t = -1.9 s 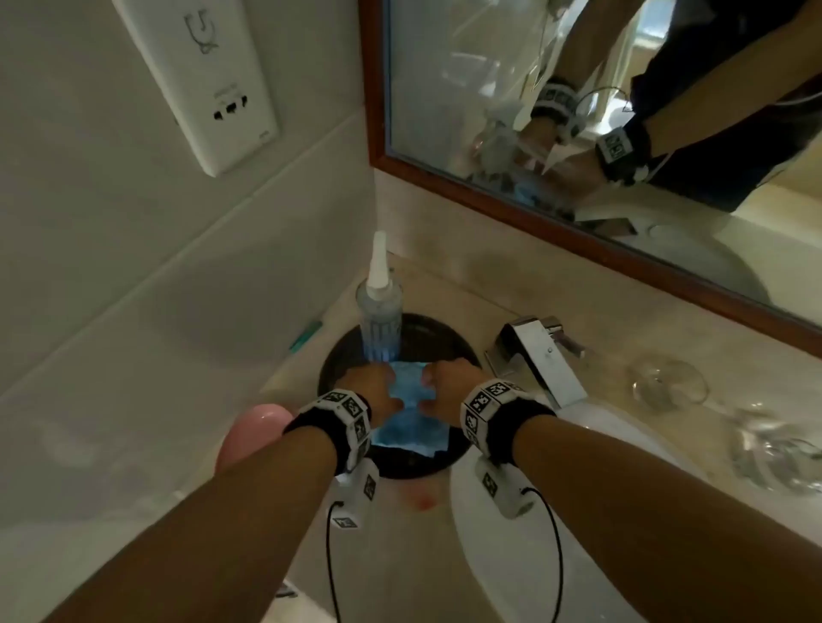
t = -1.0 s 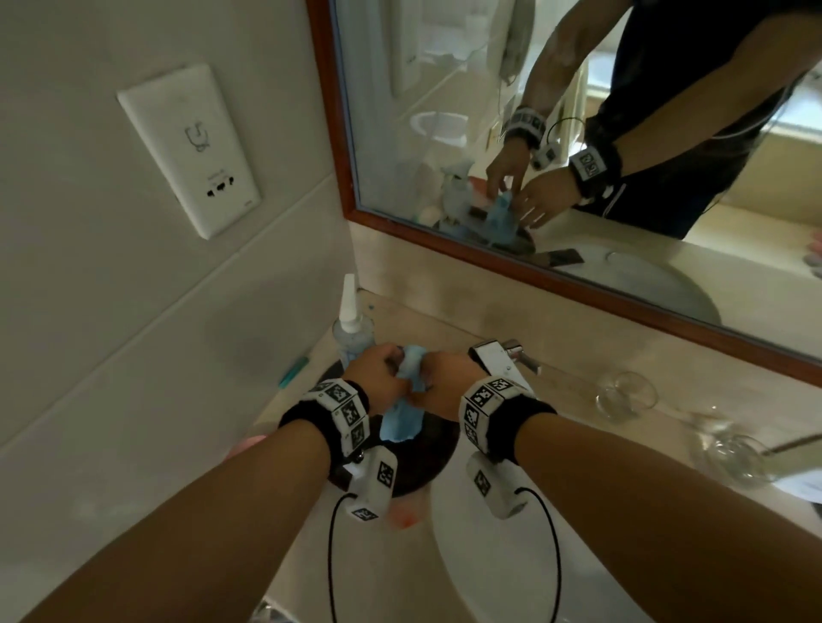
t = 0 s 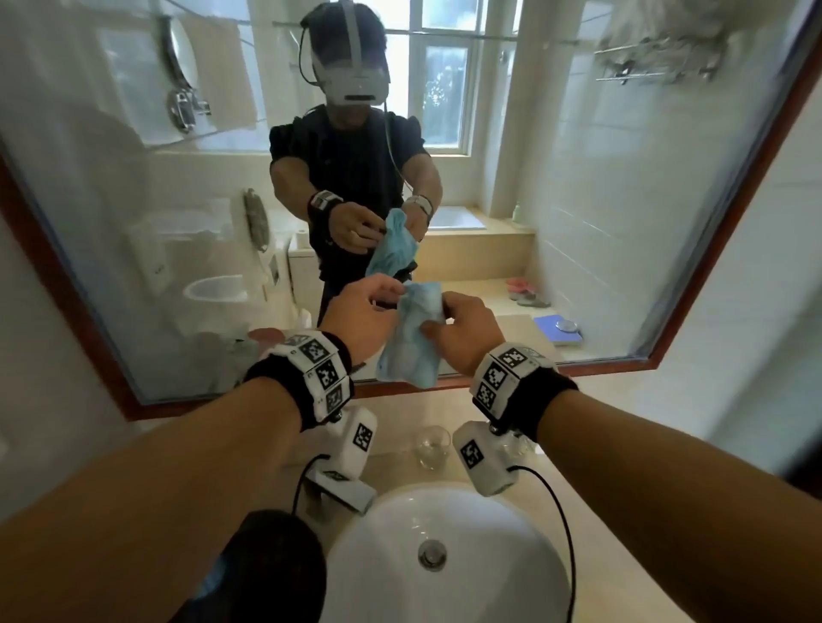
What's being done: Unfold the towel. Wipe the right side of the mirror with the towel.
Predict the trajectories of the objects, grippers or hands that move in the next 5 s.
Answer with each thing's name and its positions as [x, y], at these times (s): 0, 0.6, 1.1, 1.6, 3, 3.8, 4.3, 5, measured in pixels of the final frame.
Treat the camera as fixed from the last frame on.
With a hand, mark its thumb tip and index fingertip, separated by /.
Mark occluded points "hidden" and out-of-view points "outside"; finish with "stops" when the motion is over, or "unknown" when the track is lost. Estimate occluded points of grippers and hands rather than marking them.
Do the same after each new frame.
light blue towel: [412, 337] [596, 270] [704, 191] [755, 143] [783, 1] [754, 102] [750, 103] [794, 1]
left hand: [401, 314]/[409, 296] [550, 242]/[548, 211] [636, 194]/[629, 157] [695, 150]/[675, 109] [651, 148]/[710, 53] [661, 149]/[710, 59] [662, 148]/[709, 59] [655, 149]/[704, 62]
right hand: [427, 323]/[424, 318] [617, 253]/[609, 252] [734, 178]/[722, 177] [792, 104]/[795, 106] [761, 26]/outside [754, 102]/[770, 83] [745, 106]/[759, 86] [790, 11]/outside

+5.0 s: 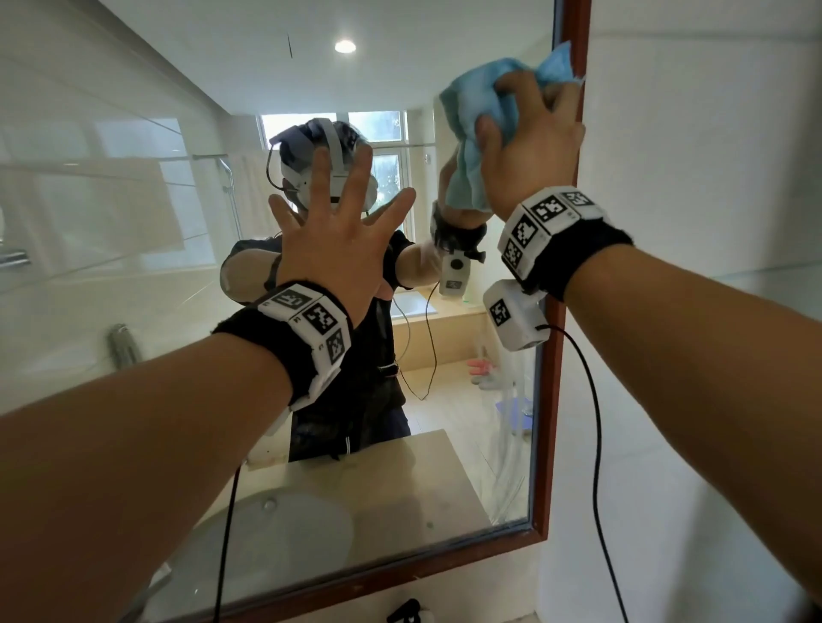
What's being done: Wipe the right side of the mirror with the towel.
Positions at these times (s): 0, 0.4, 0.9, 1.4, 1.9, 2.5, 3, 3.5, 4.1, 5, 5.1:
light blue towel: [493, 105] [502, 201] [497, 252] [491, 117] [501, 198] [497, 257] [499, 178] [497, 283] [495, 291] [496, 276] [495, 289]
left hand: [395, 289]/[405, 185] [393, 294]/[403, 191] [396, 293]/[404, 189] [393, 292]/[402, 190] [411, 291]/[407, 190] [397, 297]/[405, 194] [395, 295]/[404, 194] [394, 300]/[402, 196] [398, 302]/[400, 197] [401, 309]/[397, 207] [402, 309]/[398, 207]
right hand: [488, 117]/[500, 84] [497, 211]/[507, 186] [488, 260]/[500, 243] [487, 128]/[495, 107] [495, 210]/[505, 189] [490, 272]/[500, 253] [494, 191]/[503, 166] [492, 295]/[501, 279] [488, 304]/[498, 291] [494, 302]/[498, 279] [495, 316]/[499, 297]

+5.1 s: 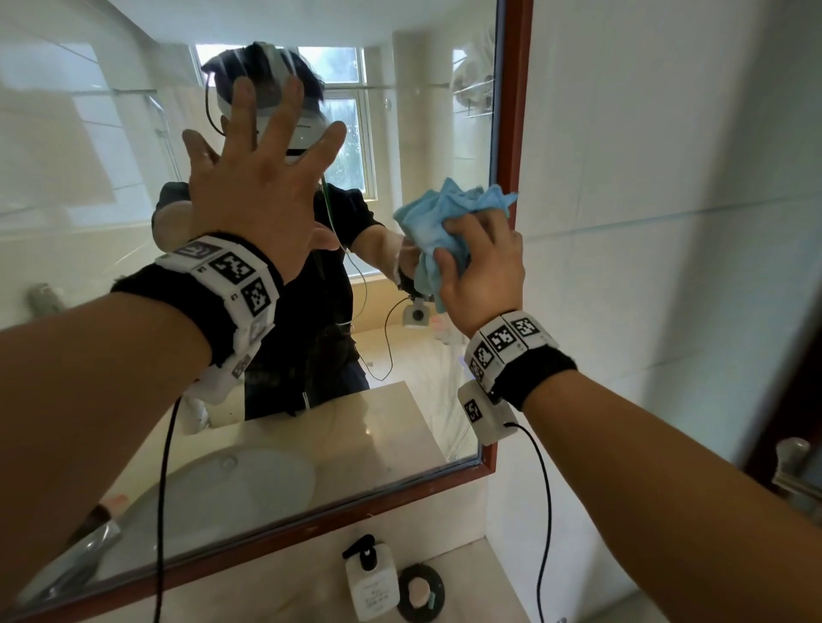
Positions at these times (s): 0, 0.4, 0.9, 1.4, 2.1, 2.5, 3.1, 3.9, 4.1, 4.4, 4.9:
light blue towel: [441, 225] [444, 258] [442, 171] [446, 227] [447, 300] [447, 210] [448, 289] [449, 290] [449, 236] [449, 268] [450, 335]
left hand: [339, 245]/[328, 125] [342, 249]/[332, 132] [338, 256]/[332, 154] [342, 284]/[337, 178] [343, 289]/[343, 194] [341, 297]/[352, 202] [345, 304]/[354, 213] [350, 306]/[361, 221] [349, 306]/[360, 223] [349, 315]/[363, 227] [348, 323]/[363, 232]
right hand: [440, 253]/[444, 233] [441, 285]/[447, 268] [443, 196]/[446, 174] [445, 253]/[449, 241] [444, 325]/[449, 316] [443, 234]/[449, 227] [443, 309]/[451, 302] [440, 308]/[448, 301] [441, 256]/[449, 246] [441, 286]/[450, 277] [442, 357]/[452, 352]

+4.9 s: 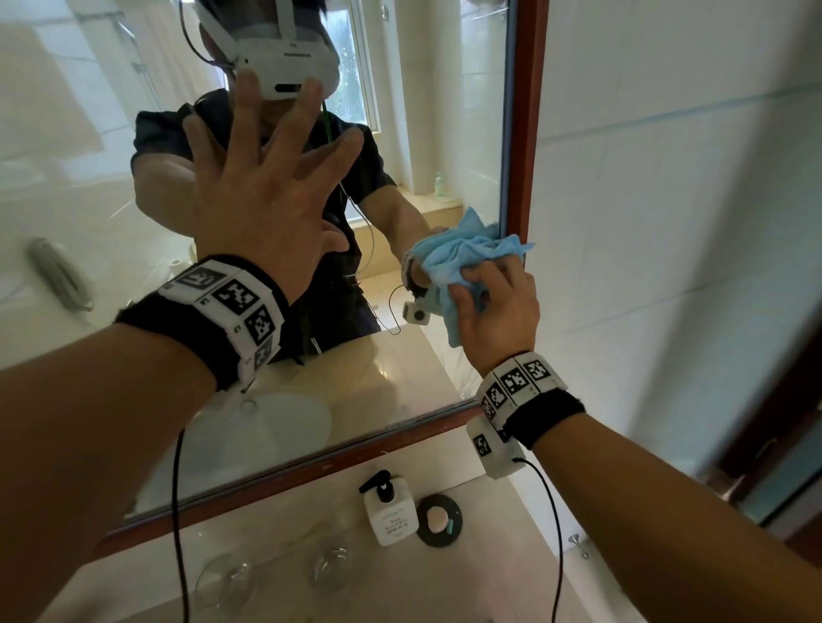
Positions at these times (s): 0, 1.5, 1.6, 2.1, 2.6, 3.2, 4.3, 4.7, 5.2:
light blue towel: [460, 261] [450, 214] [455, 237] [464, 291] [456, 190] [458, 223] [458, 260] [457, 219] [464, 317]
left hand: [340, 250]/[348, 132] [345, 251]/[348, 149] [346, 251]/[349, 149] [344, 252]/[349, 155] [350, 248]/[350, 165] [365, 241]/[353, 173] [354, 267]/[355, 192] [351, 275]/[358, 198] [353, 271]/[358, 207]
right hand: [452, 286]/[462, 280] [441, 244]/[449, 233] [448, 265]/[457, 255] [455, 321]/[460, 312] [451, 222]/[457, 210] [454, 253]/[462, 246] [458, 289]/[461, 285] [453, 244]/[461, 240] [458, 340]/[463, 336]

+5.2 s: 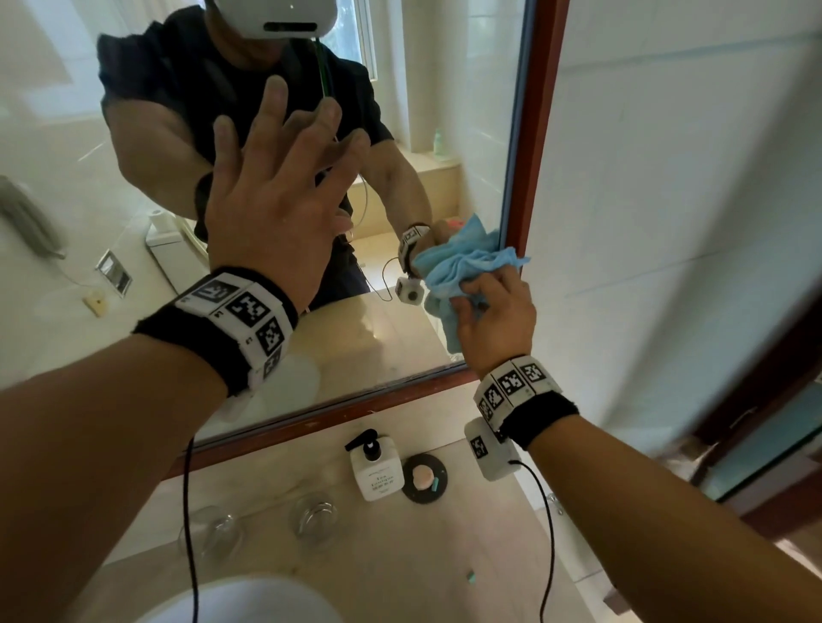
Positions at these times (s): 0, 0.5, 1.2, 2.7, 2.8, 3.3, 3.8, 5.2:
light blue towel: [462, 274] [461, 303] [464, 202] [456, 222] [458, 245] [462, 334] [452, 338] [455, 324]
left hand: [342, 214]/[349, 136] [340, 215]/[353, 142] [344, 222]/[355, 145] [354, 264]/[359, 175] [354, 264]/[359, 176] [357, 262]/[360, 179] [347, 270]/[361, 185] [306, 276]/[320, 218]
right hand: [455, 298]/[460, 294] [453, 325]/[459, 318] [455, 223]/[472, 204] [448, 246]/[461, 232] [449, 272]/[461, 263] [455, 357]/[460, 350] [438, 359]/[445, 355] [446, 346]/[453, 343]

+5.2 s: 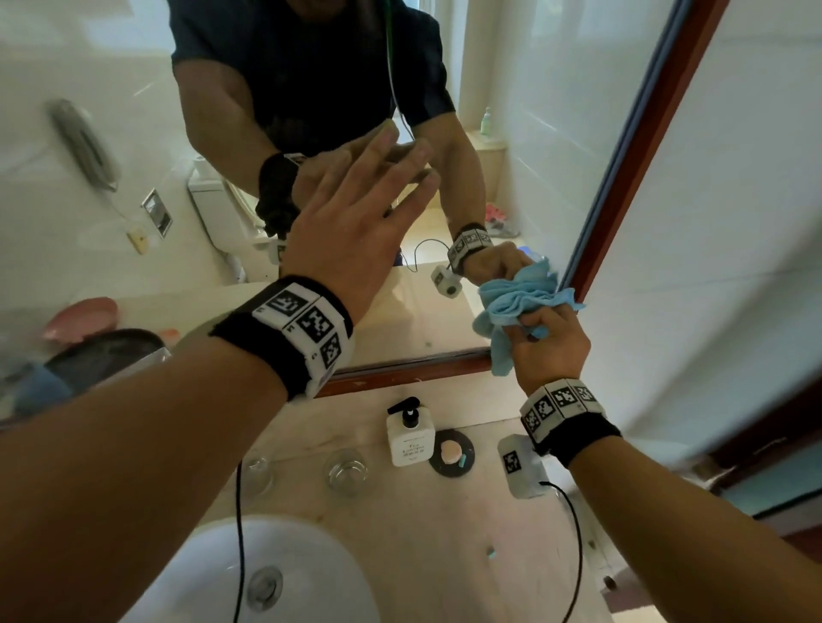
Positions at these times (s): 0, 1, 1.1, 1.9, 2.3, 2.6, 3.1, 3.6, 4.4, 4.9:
light blue towel: [520, 304] [377, 321] [395, 320] [439, 321] [349, 336] [350, 339] [503, 321] [509, 322] [341, 337] [342, 339]
left hand: [396, 231]/[422, 172] [274, 266]/[309, 207] [276, 269]/[309, 207] [283, 265]/[307, 208] [292, 255]/[314, 221] [286, 267]/[308, 218] [281, 265]/[299, 216] [281, 273]/[295, 224] [232, 282]/[244, 236] [203, 280]/[235, 244]
right hand: [507, 325]/[516, 324] [364, 348]/[371, 347] [379, 346]/[387, 345] [422, 341]/[435, 340] [331, 364]/[340, 360] [336, 365]/[341, 358] [494, 345]/[499, 338] [495, 340]/[503, 336] [326, 367]/[330, 361] [332, 367]/[334, 362]

